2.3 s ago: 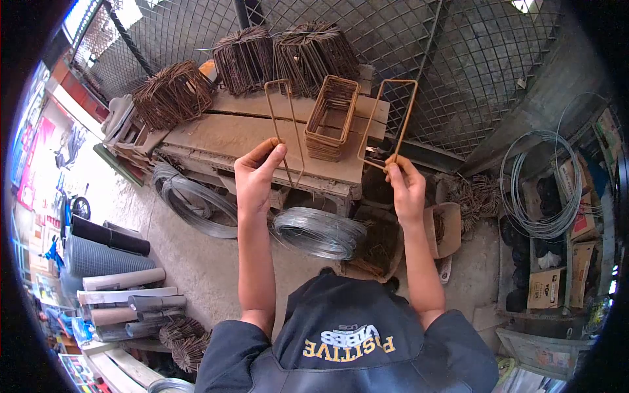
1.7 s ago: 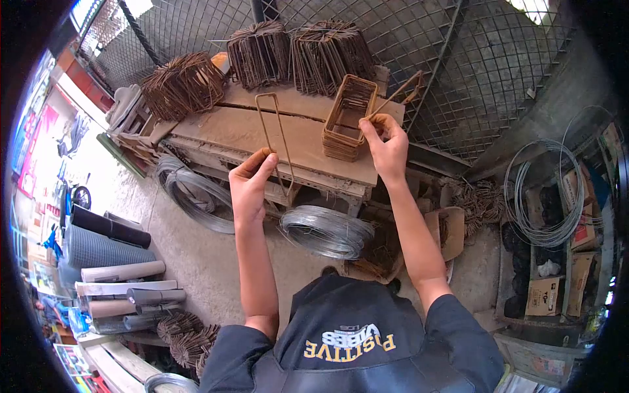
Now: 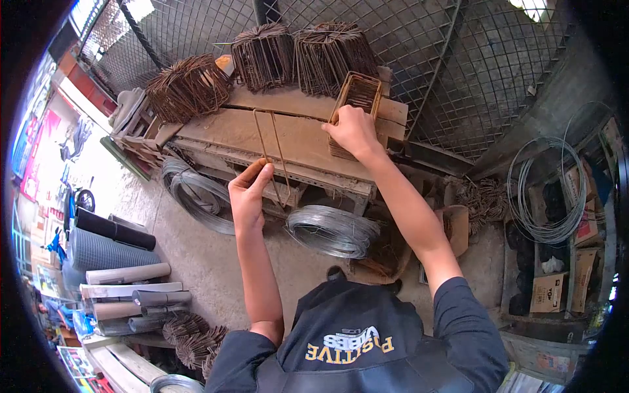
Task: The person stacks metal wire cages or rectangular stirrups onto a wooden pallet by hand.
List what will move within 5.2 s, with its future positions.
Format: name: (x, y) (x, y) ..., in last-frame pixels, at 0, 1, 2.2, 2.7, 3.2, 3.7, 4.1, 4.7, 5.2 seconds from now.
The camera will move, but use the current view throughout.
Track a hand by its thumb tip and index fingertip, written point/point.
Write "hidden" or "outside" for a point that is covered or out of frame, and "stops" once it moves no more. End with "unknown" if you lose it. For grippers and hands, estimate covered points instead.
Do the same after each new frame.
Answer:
rusty rectangular wire stirrup: (272, 157) (337, 125) (363, 111) (355, 107) stops
left hand: (269, 167)/(266, 158) (323, 139)/(323, 131) (332, 122)/(330, 122) (331, 108)/(326, 109) (339, 109)/(332, 104) (339, 116)/(332, 110) (338, 115)/(331, 111) (407, 163)/(403, 155) (395, 263)/(394, 262)
right hand: (325, 127)/(338, 126) (361, 152)/(357, 145) (386, 100)/(390, 96) (369, 101)/(380, 98) (370, 104)/(382, 99) (370, 105)/(381, 98) (372, 108)/(382, 99) (422, 199)/(422, 196) (404, 272)/(403, 272)

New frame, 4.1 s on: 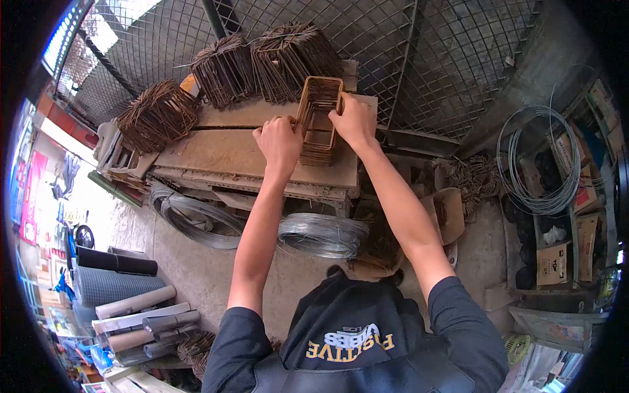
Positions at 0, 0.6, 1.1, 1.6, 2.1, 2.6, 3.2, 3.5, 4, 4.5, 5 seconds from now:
rusty rectangular wire stirrup: hidden hidden hidden (384, 257) (395, 235) (408, 217) (374, 186) (342, 162) (322, 112) stops
left hand: (298, 124)/(292, 121) (376, 165)/(370, 157) (390, 257)/(389, 256) (382, 244)/(382, 242) (392, 226)/(389, 222) (401, 218)/(400, 214) (360, 192)/(361, 181) (321, 140)/(326, 132) (308, 76)/(310, 71) (313, 74)/(316, 71) (313, 76)/(315, 74)
right hand: (333, 110)/(344, 98) (405, 192)/(405, 189) (402, 264)/(401, 263) (391, 261)/(392, 259) (402, 250)/(401, 248) (409, 235)/(409, 231) (399, 198)/(403, 183) (366, 186)/(361, 179) (348, 154)/(354, 140) (341, 148)/(342, 142) (333, 147)/(336, 142)

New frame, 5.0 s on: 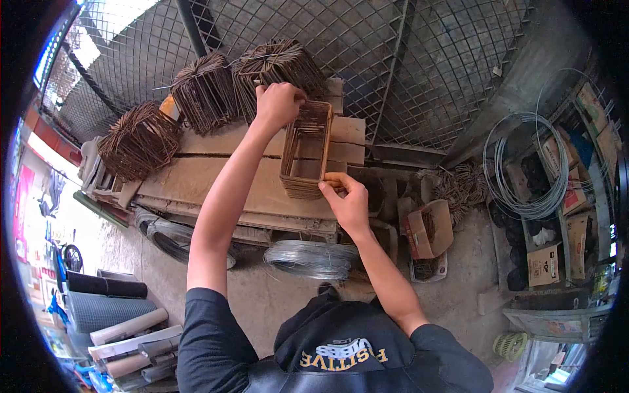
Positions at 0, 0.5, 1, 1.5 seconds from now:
left hand: (299, 103)/(301, 101) (335, 127)/(335, 110) (405, 252)/(405, 251) (371, 267)/(370, 268)
right hand: (322, 184)/(325, 177) (366, 209)/(368, 198) (397, 257)/(396, 255) (385, 268)/(386, 266)

